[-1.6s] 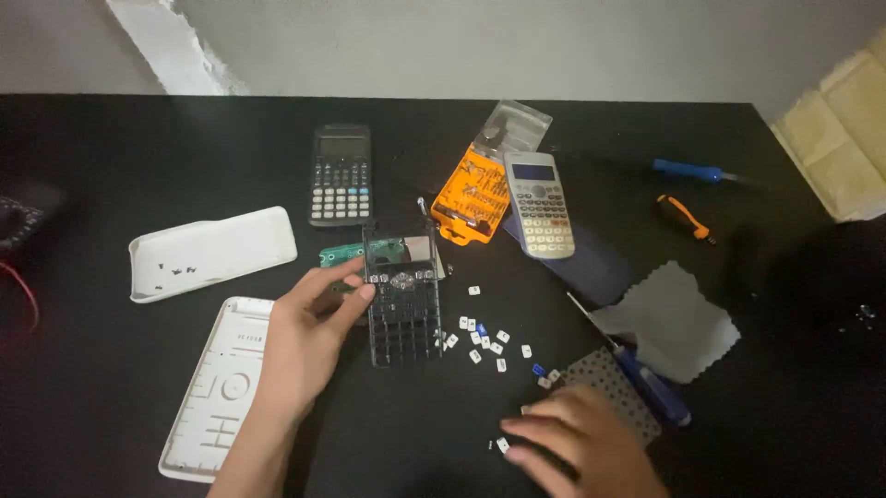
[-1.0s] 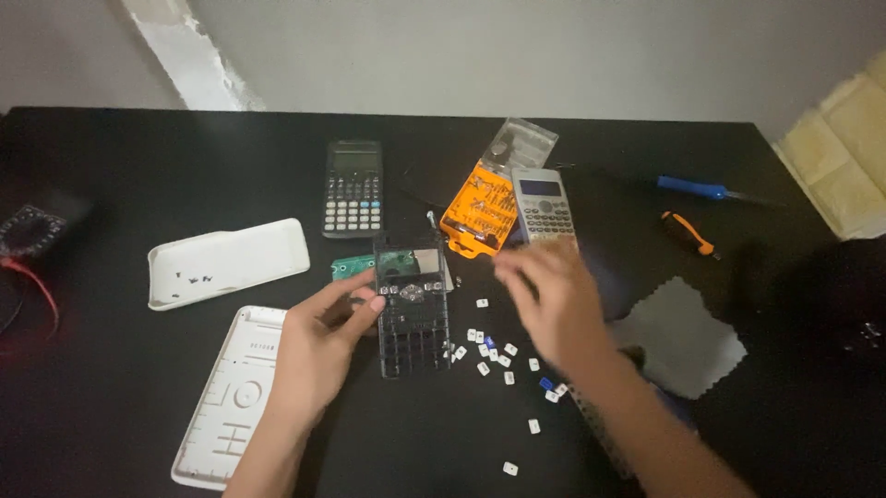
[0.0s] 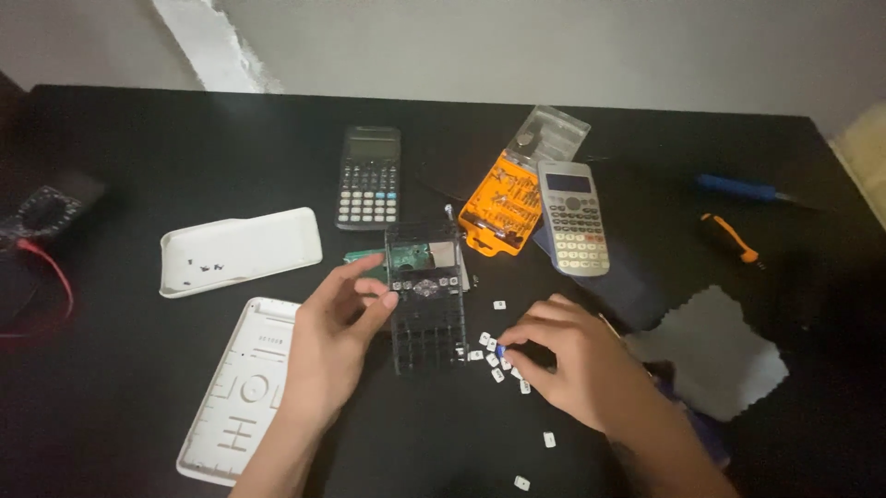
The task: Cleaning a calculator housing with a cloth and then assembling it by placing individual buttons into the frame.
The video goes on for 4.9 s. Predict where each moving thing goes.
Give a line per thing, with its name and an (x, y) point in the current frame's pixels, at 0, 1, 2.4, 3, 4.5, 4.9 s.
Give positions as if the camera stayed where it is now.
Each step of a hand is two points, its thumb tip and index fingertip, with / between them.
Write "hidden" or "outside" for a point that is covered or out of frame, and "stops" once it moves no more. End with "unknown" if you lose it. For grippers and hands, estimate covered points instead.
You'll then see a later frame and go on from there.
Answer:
black calculator front frame: (426, 299) (446, 306) (432, 303) stops
blue calculator button: (500, 351) (426, 350) stops
blue calculator button: (562, 395) (562, 395) (563, 394) (558, 404) (421, 343) (424, 341)
left hand: (392, 295)/(385, 261) (411, 305)/(403, 269) (400, 301)/(388, 265) stops
right hand: (506, 354)/(500, 347) (424, 353)/(430, 355) (570, 402)/(565, 397) (564, 388)/(556, 390) (426, 344)/(428, 340) (442, 343)/(442, 339)

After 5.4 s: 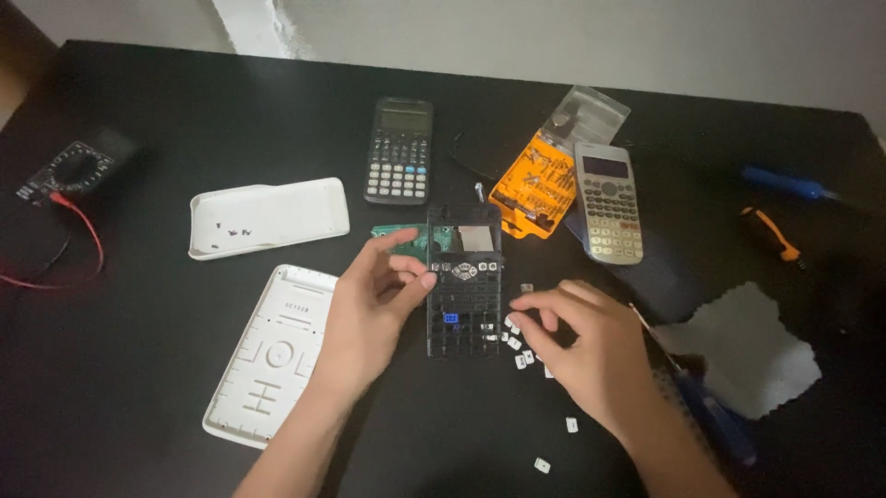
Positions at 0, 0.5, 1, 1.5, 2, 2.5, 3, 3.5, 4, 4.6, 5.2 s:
black calculator front frame: (464, 282) (434, 265) (404, 256) (436, 269) (443, 272) (447, 274) (457, 282) (463, 283) stops
blue calculator button: (450, 318) (422, 301) (389, 294) (424, 307) (434, 310) (436, 312) (441, 322) (448, 320) stops
left hand: (431, 277)/(419, 238) (399, 260)/(391, 224) (367, 250)/(357, 214) (401, 266)/(393, 232) (412, 268)/(403, 218) (412, 268)/(394, 210) (421, 273)/(400, 215) (428, 274)/(406, 220) stops
right hand: (514, 316)/(513, 310) (482, 342)/(490, 324) (462, 333)/(459, 307) (460, 321)/(460, 314) (452, 330)/(453, 324) (453, 330)/(450, 320) (448, 323)/(448, 315) (453, 323)/(459, 319) (456, 324)/(459, 320) (458, 331)/(467, 350) (453, 328)/(447, 325)

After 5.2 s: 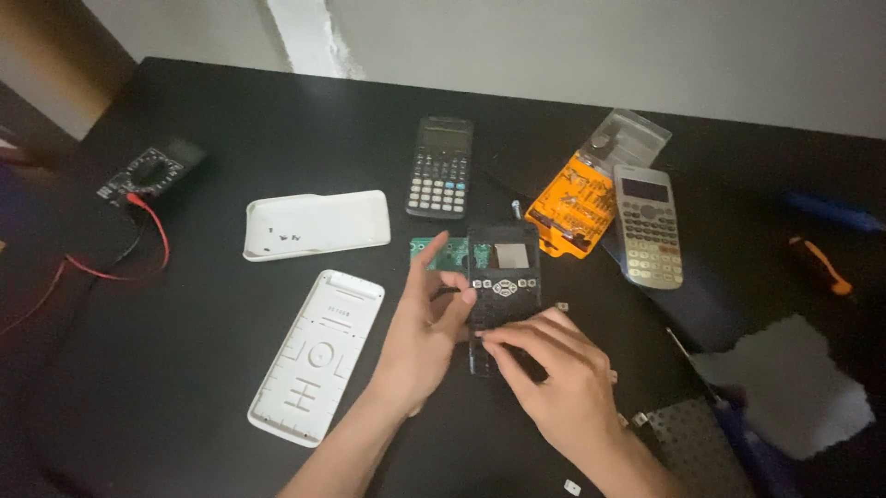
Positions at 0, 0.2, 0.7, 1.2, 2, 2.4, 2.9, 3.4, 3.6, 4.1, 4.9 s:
blue calculator button: (485, 338) (483, 337) (492, 338) (495, 334) (493, 337) (493, 336) hidden hidden hidden (482, 339) (513, 336)
right hand: (490, 339)/(484, 336) (490, 339)/(485, 335) (499, 338)/(490, 330) (504, 341)/(497, 331) (498, 345)/(500, 330) (500, 339)/(491, 331) (492, 340)/(481, 336) (484, 337)/(487, 331) (487, 336)/(491, 334) (488, 339)/(494, 344) (513, 344)/(505, 330)

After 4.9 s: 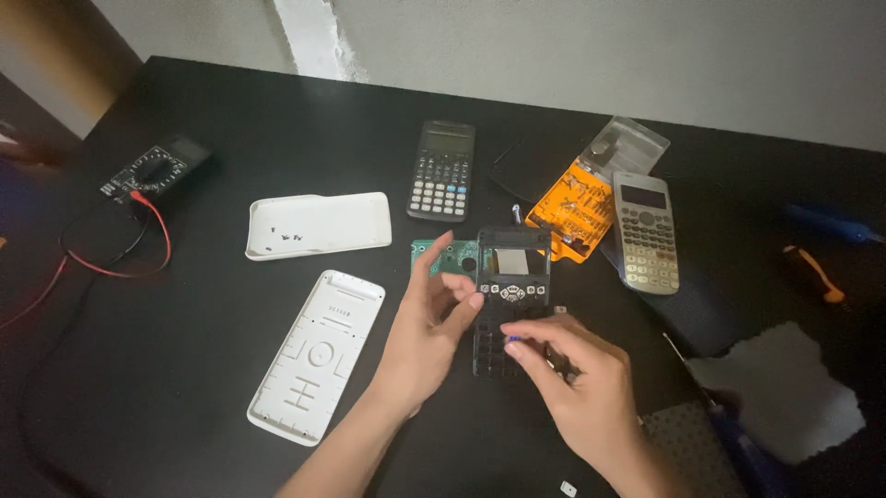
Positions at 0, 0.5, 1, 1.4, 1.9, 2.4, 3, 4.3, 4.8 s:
black calculator front frame: (512, 302) (512, 302) (512, 303) (513, 303) (505, 299) (474, 297) (495, 296) (501, 302) (501, 301)
blue calculator button: hidden hidden hidden hidden hidden hidden (515, 334) (487, 336) (485, 334)
blue calculator button: (512, 339) (492, 347) (484, 340) (483, 339) (477, 334) (439, 328) (464, 331) (474, 335) (472, 332)
left hand: (479, 296)/(454, 238) (479, 296)/(454, 237) (480, 295)/(455, 238) (480, 296)/(455, 237) (473, 294)/(445, 232) (442, 288)/(413, 210) (460, 287)/(437, 238) (468, 291)/(444, 242) (469, 289)/(440, 244)
right hand: (512, 347)/(505, 332) (495, 358)/(495, 339) (483, 347)/(488, 331) (492, 341)/(496, 334) (562, 313)/(563, 306) (501, 343)/(503, 325) (518, 337)/(522, 324) (518, 338)/(520, 330) (539, 362)/(538, 344)

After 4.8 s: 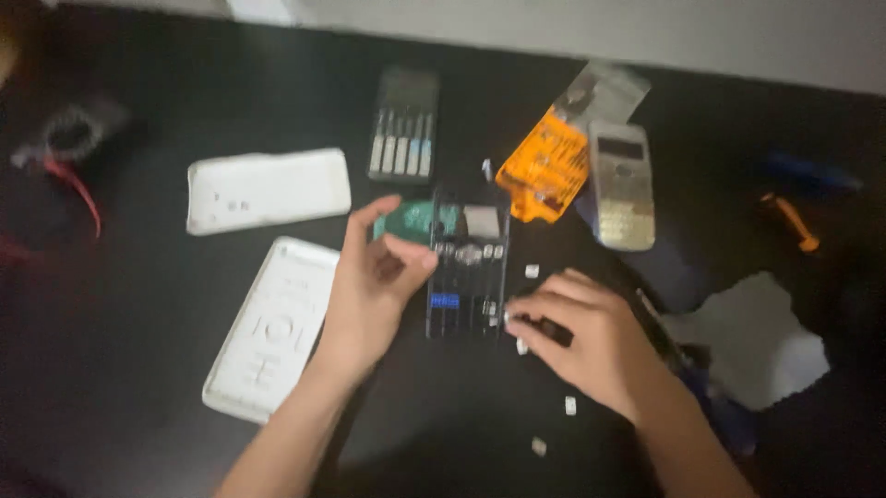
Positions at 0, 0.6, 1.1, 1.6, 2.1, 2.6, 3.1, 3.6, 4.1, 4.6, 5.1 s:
white calculator button: (507, 317) (532, 299) (485, 309) (492, 314) (496, 322) (467, 313) (464, 304) stops
white calculator button: hidden (513, 302) hidden hidden hidden hidden hidden (514, 307) (531, 280) (533, 286) (480, 312)
right hand: (509, 327)/(508, 309) (535, 313)/(536, 295) (482, 324)/(488, 306) (489, 326)/(484, 306) (488, 337)/(491, 322) (457, 319)/(469, 305) (476, 310)/(486, 289) (522, 310)/(508, 293) (533, 295)/(528, 276) (529, 299)/(521, 283) (487, 320)/(483, 313)

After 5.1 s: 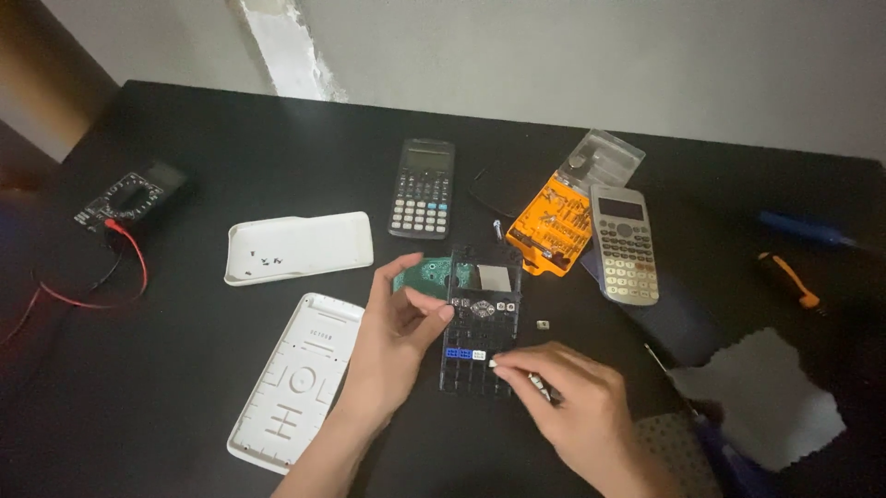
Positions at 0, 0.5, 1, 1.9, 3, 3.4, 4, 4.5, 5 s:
black calculator front frame: (482, 320) (482, 319) (482, 317) (481, 318) (481, 318) (480, 318) (480, 319) (479, 317) (460, 305)
blue calculator button: (465, 354) (465, 353) (466, 353) (465, 352) (465, 354) (463, 353) (463, 354) (463, 352) (445, 341)
blue calculator button: (453, 353) (452, 352) (452, 352) (452, 352) (451, 352) (451, 352) (450, 351) (450, 350) (432, 340)
white calculator button: (479, 356) (478, 354) (478, 355) (479, 354) (479, 354) (477, 355) (476, 355) (476, 353) (457, 341)
white calculator button: (493, 362) (476, 364) (476, 366) (478, 365) (477, 365) (476, 366) (475, 366) (475, 364) (457, 353)
white calculator button: hidden hidden hidden (516, 385) (512, 373) (485, 378) (471, 378) (475, 376) (456, 364)
left hand: (449, 309)/(425, 260) (449, 307)/(425, 261) (450, 308)/(426, 261) (449, 308)/(425, 260) (448, 308)/(424, 260) (447, 307)/(424, 261) (447, 308)/(424, 260) (446, 307)/(423, 260) (426, 297)/(401, 250)
right hand: (500, 370)/(496, 363) (480, 365)/(487, 359) (484, 364)/(492, 363) (518, 395)/(517, 374) (507, 386)/(507, 372) (478, 384)/(482, 371) (470, 386)/(468, 380) (530, 364)/(529, 351) (500, 379)/(509, 375)

